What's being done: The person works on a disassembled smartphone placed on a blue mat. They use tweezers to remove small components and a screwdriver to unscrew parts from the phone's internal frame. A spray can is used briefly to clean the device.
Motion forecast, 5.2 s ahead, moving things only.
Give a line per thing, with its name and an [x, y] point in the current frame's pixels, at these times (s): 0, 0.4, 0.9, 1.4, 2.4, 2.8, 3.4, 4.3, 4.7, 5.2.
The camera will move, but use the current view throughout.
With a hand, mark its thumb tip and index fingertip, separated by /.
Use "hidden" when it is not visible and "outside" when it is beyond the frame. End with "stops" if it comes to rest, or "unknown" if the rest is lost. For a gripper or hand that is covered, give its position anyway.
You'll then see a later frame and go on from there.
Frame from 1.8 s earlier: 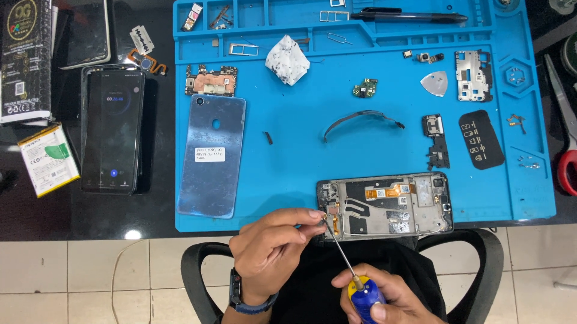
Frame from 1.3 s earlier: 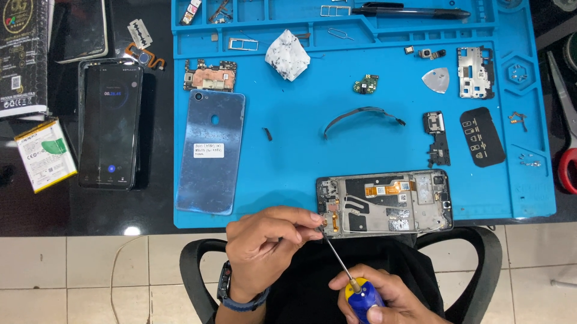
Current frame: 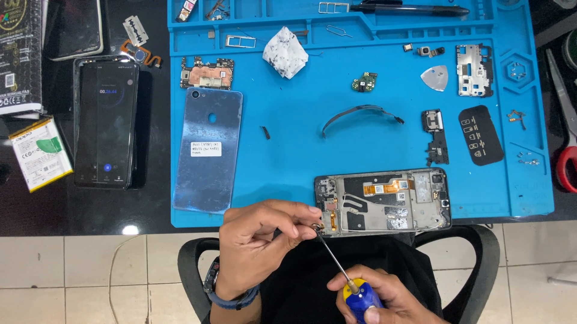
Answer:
blue and yellow screwdriver: [361, 299] [361, 297] [361, 299] [364, 296] [360, 297] [360, 297] [364, 297] [383, 295] [491, 289] [427, 298]
small round vibration motor: [316, 227] [319, 227] [319, 228] [316, 228] [321, 225] [318, 224] [318, 222] [316, 214] [305, 188] [318, 156]
left hand: [309, 229]/[296, 234] [310, 230]/[295, 236] [312, 232]/[298, 236] [314, 234]/[296, 239] [320, 232]/[300, 239] [319, 230]/[295, 238] [318, 231]/[295, 236] [315, 223]/[300, 227] [303, 195]/[301, 209] [312, 165]/[315, 168]
right hand: [365, 312]/[330, 288] [366, 312]/[332, 288] [364, 310]/[331, 288] [367, 305]/[335, 284] [363, 309]/[332, 285] [363, 309]/[331, 286] [367, 309]/[335, 286] [392, 309]/[354, 280] [516, 302]/[484, 252] [443, 294]/[402, 292]

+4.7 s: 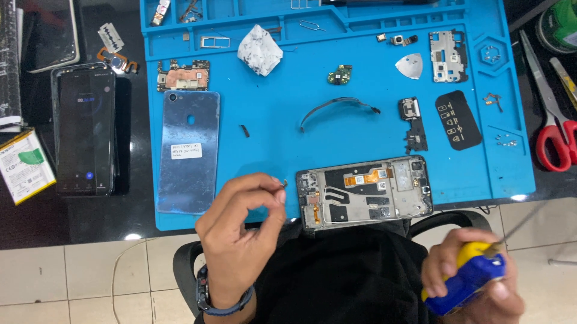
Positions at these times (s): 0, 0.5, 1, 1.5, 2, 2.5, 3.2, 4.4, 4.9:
blue and yellow screwdriver: [471, 273] [411, 286] [367, 273] [362, 273] [352, 279] [345, 283] [339, 283] [339, 278] [343, 278]
small round vibration motor: [282, 184] [296, 153] stops
left hand: [280, 191]/[278, 205] [290, 161]/[293, 164] [329, 238]/[310, 202] [327, 237]/[314, 197] [327, 238]/[314, 201] stops
right hand: [494, 283]/[463, 237] [426, 281]/[387, 282] [377, 260]/[347, 270] [373, 260]/[339, 269] [365, 267]/[330, 270] [356, 275]/[322, 273] [341, 280]/[320, 272] [342, 273]/[320, 267] [345, 273]/[324, 268]

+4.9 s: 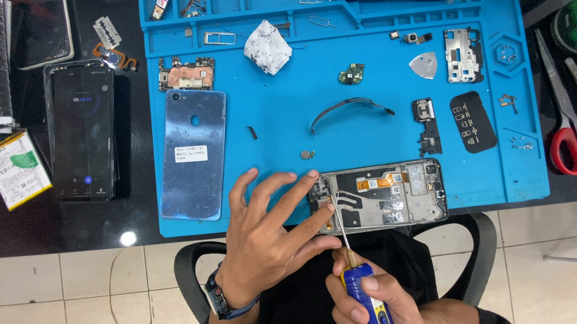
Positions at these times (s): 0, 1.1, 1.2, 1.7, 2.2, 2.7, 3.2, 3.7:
blue and yellow screwdriver: [359, 283] [352, 292] [355, 293] [363, 296] [364, 293] [394, 301] [388, 291] [383, 293]
left hand: [342, 242]/[332, 207] [341, 244]/[331, 208] [341, 244]/[330, 210] [342, 242]/[329, 211] [340, 243]/[330, 208] [341, 243]/[324, 200] [342, 241]/[320, 214] [342, 239]/[323, 218]
right hand: [362, 277]/[339, 272] [353, 287]/[330, 276] [358, 288]/[334, 280] [368, 286]/[341, 284] [368, 284]/[343, 280] [406, 316]/[380, 293] [396, 285]/[370, 283] [388, 287]/[365, 285]

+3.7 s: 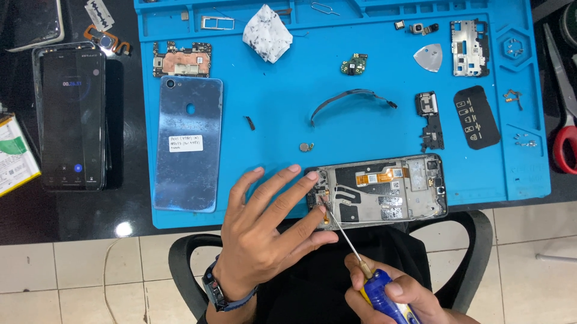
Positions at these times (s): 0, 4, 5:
left hand: [340, 236]/[322, 213] [390, 224]/[378, 204] [397, 217]/[391, 217]

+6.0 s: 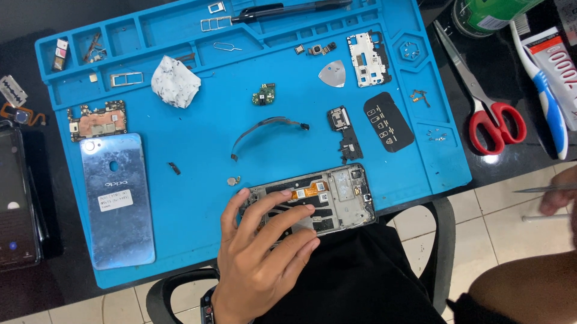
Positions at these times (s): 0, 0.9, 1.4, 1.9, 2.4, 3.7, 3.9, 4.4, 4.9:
metal tweezers with yellow band: [557, 188] [445, 227] [442, 229] [437, 223] [438, 226] [437, 220] [437, 222] [429, 222] [415, 223]
thin white antenna cable: hidden hidden hidden [336, 225] [336, 225] [325, 227] [314, 228] [188, 228] [166, 239]
left hand: [320, 238]/[314, 239] [325, 232]/[316, 233] [326, 232]/[320, 233] [326, 228]/[323, 230] [326, 229]/[324, 226] [315, 231]/[313, 229] [309, 231]/[306, 228] [194, 228]/[189, 224] [274, 253]/[238, 205]
right hand: [541, 187]/[524, 195] [418, 229]/[420, 221] [411, 229]/[413, 222] [404, 226]/[410, 222] [400, 227]/[411, 223] [411, 225]/[419, 221] [408, 227]/[416, 222] [402, 224]/[407, 221] [391, 221]/[397, 220]

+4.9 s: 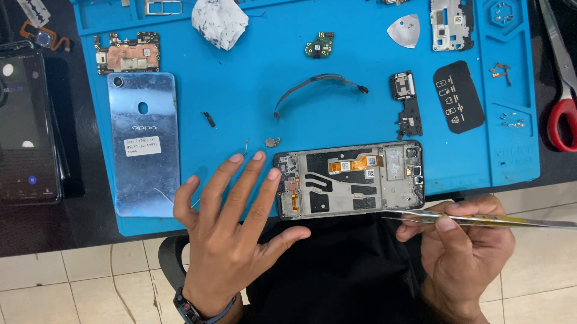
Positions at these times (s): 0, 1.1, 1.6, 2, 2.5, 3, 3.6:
metal tweezers with yellow band: [480, 220] [480, 229] [464, 226] [471, 234] [466, 268] [419, 256] [474, 254]
left hand: [310, 230]/[278, 173] [303, 217]/[279, 180] stops
right hand: [441, 213]/[447, 213] [445, 218]/[448, 218] [431, 216]/[435, 216] [426, 220]/[431, 219] [405, 250]/[421, 248] [359, 239]/[372, 233] [414, 230]/[430, 230]

